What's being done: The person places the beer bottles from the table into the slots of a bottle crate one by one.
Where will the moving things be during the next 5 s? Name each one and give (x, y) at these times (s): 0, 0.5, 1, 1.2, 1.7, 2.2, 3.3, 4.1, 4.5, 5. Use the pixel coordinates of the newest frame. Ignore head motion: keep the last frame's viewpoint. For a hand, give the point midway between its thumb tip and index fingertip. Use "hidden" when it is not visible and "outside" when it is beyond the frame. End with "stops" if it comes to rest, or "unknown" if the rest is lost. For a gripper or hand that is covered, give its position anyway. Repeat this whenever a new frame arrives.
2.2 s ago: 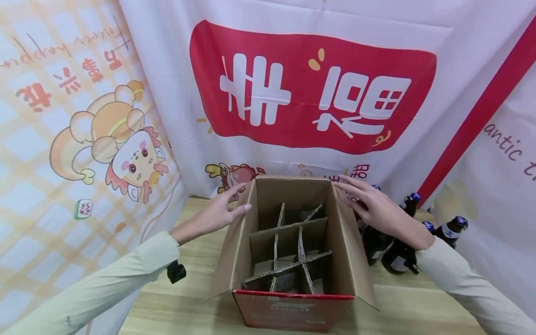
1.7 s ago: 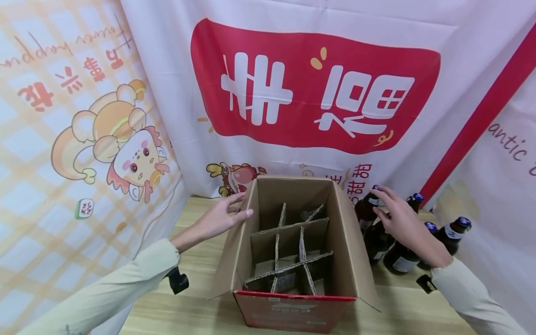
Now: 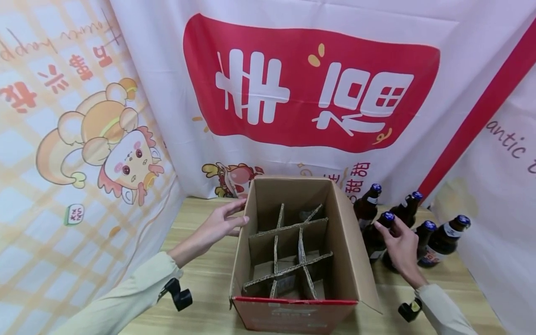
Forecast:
brown beer bottle with blue cap: (375, 238) (378, 235) (383, 232) (386, 231) (398, 212) (381, 191) (288, 188) (269, 200) (267, 206) (267, 218)
right hand: (374, 223) (380, 220) (389, 202) (397, 198) (406, 181) (399, 154) (292, 150) (269, 168) (261, 181) (261, 209)

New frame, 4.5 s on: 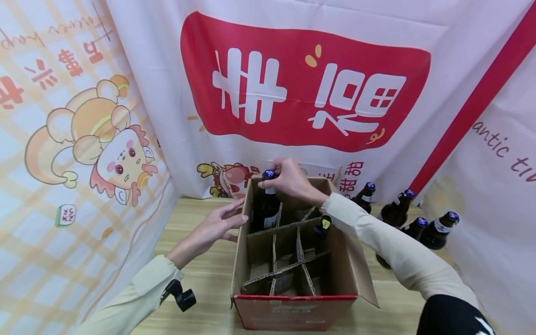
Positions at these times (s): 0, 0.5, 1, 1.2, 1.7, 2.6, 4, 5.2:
brown beer bottle with blue cap: (266, 205) (265, 217) stops
right hand: (260, 180) (259, 208) (258, 207) (259, 197) (282, 183) (345, 171) (362, 184) (358, 191)

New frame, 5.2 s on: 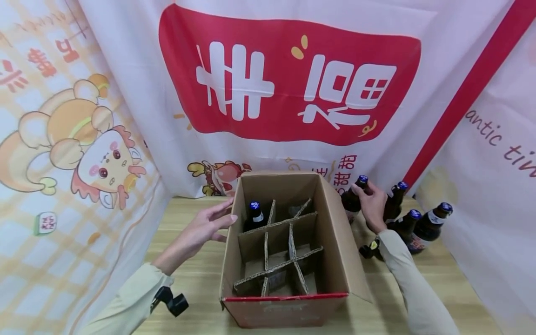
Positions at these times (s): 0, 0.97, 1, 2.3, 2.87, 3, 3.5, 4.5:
brown beer bottle with blue cap: (353, 198) (363, 199) (363, 198) (339, 171) (300, 180) (297, 183) (289, 188) (282, 207)
right hand: (350, 186) (369, 170) (370, 171) (360, 127) (300, 143) (295, 147) (281, 153) (277, 193)

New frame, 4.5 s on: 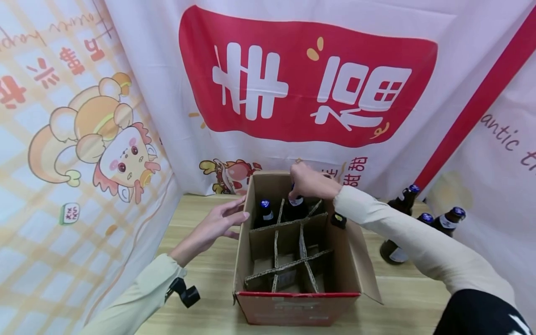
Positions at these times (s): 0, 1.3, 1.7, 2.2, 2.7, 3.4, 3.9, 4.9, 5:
brown beer bottle with blue cap: (399, 246) (399, 246) (399, 246) (399, 246) (399, 246) (399, 246) (401, 238) (374, 214) (374, 215)
right hand: (289, 193) (283, 191) (296, 167) (321, 166) (352, 175) (399, 198) (408, 212) (371, 197) (371, 197)

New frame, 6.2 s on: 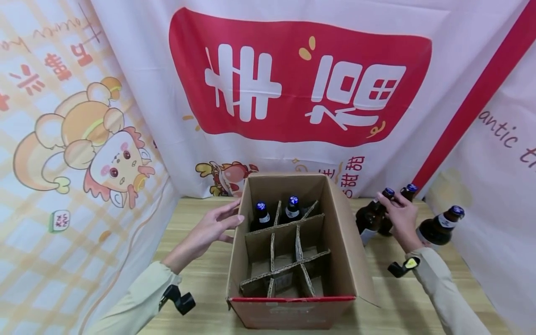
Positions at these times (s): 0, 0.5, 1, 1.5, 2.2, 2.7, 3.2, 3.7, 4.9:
brown beer bottle with blue cap: (370, 217) (372, 217) (376, 220) (380, 207) (378, 183) (348, 185) (311, 199) (287, 217) (260, 238)
right hand: (380, 192) (384, 186) (382, 183) (388, 169) (394, 138) (353, 132) (310, 148) (282, 172) (250, 201)

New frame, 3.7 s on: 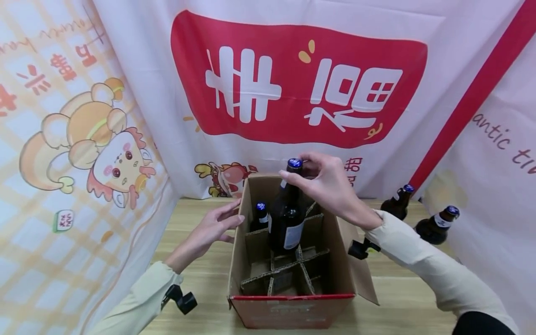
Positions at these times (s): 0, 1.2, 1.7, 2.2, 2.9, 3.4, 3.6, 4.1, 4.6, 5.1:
brown beer bottle with blue cap: (287, 215) (260, 236) (258, 246) (257, 253) (258, 257) stops
right hand: (282, 172) (250, 200) (247, 217) (251, 236) (252, 238) (257, 218) (260, 212) (274, 197) (299, 180) (331, 169)

